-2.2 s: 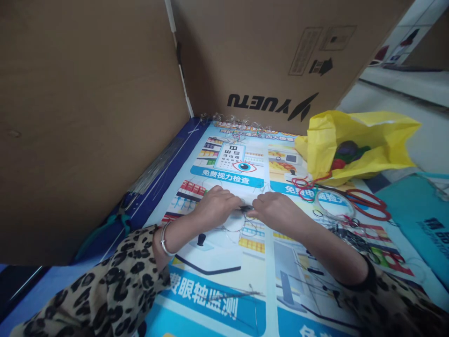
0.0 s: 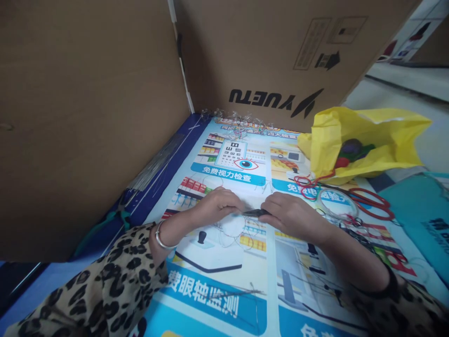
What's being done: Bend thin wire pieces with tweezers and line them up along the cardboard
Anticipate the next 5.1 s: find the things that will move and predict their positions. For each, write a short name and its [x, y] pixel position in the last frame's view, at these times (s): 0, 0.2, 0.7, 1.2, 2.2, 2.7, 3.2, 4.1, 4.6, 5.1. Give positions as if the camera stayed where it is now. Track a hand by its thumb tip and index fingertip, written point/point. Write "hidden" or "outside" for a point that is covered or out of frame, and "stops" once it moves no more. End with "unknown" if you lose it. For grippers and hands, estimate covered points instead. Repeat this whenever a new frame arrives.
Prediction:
dark metal tweezers: [255, 213] [255, 216] [252, 217] [256, 211] [258, 216] [256, 217] [254, 215] [254, 218] stops
flower-shaped wire frame: [233, 227] [232, 228] [231, 229] [232, 224] [234, 227] [233, 227] [233, 226] [235, 221] [238, 221] [235, 217]
left hand: [241, 210]/[244, 213] [241, 211]/[245, 216] [242, 213]/[245, 216] [239, 208]/[241, 211] [242, 212]/[244, 215] [243, 212]/[244, 217] [244, 212]/[247, 214] [235, 209]/[248, 204] [237, 221]/[249, 204] [218, 194]/[225, 191]
right hand: [261, 218]/[267, 215] [261, 220]/[265, 218] [256, 222]/[265, 220] [259, 216]/[266, 216] [264, 220]/[265, 222] [262, 221]/[268, 221] [261, 220]/[270, 220] [259, 224]/[262, 218] stops

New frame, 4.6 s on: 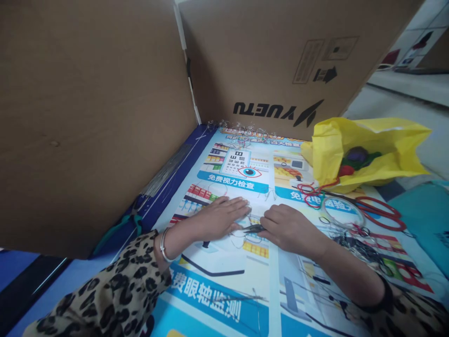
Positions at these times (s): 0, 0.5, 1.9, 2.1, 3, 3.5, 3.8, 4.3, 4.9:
dark metal tweezers: [255, 228] [257, 226] [262, 219] [263, 219] [278, 200] [279, 197] [278, 201] [286, 194] [272, 202]
short thin silver wire piece: hidden hidden hidden hidden [269, 204] [269, 202] [269, 205] [271, 193] [258, 195]
left hand: [240, 226]/[252, 210] [222, 200]/[228, 197] [200, 214]/[201, 218] [202, 212]/[200, 217] [260, 207]/[260, 206] [262, 209]/[268, 204] [266, 204]/[269, 204] [268, 191]/[273, 196] [256, 178]/[256, 187]
right hand: [260, 233]/[267, 229] [262, 231]/[264, 224] [265, 226]/[263, 217] [265, 225]/[264, 217] [271, 208]/[270, 204] [273, 208]/[271, 204] [273, 210]/[271, 209] [275, 201]/[275, 206] [281, 204]/[276, 198]

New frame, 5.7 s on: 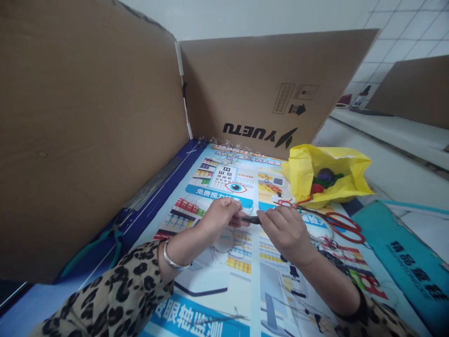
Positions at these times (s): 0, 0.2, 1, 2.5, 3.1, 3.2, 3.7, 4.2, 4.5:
dark metal tweezers: [253, 220] [252, 219] [252, 221] [245, 226] [245, 227] [245, 228] [244, 229] [245, 225] [248, 227]
left hand: [243, 202]/[242, 210] [243, 202]/[242, 210] [243, 206]/[244, 214] [247, 211]/[244, 227] [247, 214]/[246, 228] [246, 215]/[245, 228] [246, 216]/[245, 229] [244, 212]/[244, 221] [246, 214]/[246, 223]
right hand: [264, 221]/[258, 214] [263, 222]/[258, 215] [257, 225]/[257, 222] [258, 226]/[249, 219] [258, 227]/[251, 221] [258, 227]/[250, 222] [258, 228]/[250, 222] [255, 227]/[253, 226] [248, 230]/[250, 230]

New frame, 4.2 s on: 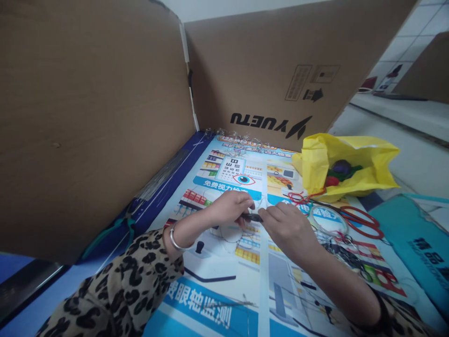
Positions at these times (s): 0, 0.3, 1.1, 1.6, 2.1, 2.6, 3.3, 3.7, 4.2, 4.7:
dark metal tweezers: [254, 217] [257, 219] [264, 212] [262, 215] [259, 218] [258, 218] [255, 223] [255, 223] [258, 219] [258, 218]
short thin silver wire piece: [248, 212] [247, 211] [247, 206] [247, 210] [241, 212] [238, 212] [238, 214] [237, 215] [242, 216] [242, 214]
left hand: [253, 203]/[253, 213] [255, 205]/[255, 215] [246, 201]/[244, 210] [249, 206]/[243, 215] [238, 211]/[240, 212] [232, 211]/[233, 216] [232, 209]/[230, 215] [231, 209]/[231, 215] [240, 214]/[241, 216] [237, 208]/[237, 213]

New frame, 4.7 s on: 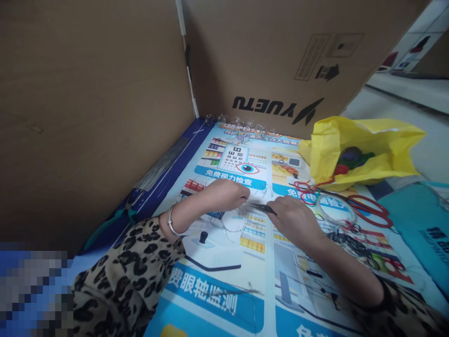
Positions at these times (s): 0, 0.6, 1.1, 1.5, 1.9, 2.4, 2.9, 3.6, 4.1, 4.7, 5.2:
dark metal tweezers: [263, 208] [246, 227] [251, 220] [249, 210] stops
right hand: [270, 211]/[270, 210] [258, 224]/[250, 220] [264, 218]/[261, 219] [264, 212]/[261, 215] [259, 209]/[258, 212] [261, 209]/[261, 213] [260, 209]/[259, 211] [260, 209]/[258, 210] [263, 208]/[262, 211] stops

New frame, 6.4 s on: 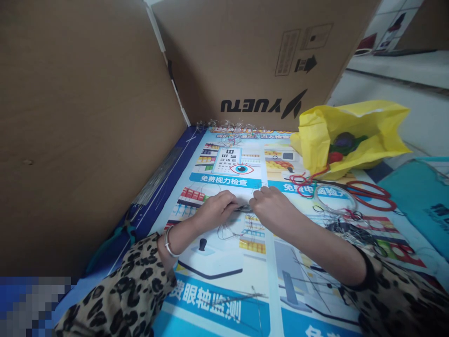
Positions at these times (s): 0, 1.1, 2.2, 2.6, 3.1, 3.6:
left hand: [236, 204]/[237, 207] [235, 205]/[237, 208] [232, 209]/[236, 212] [230, 211]/[236, 216] stops

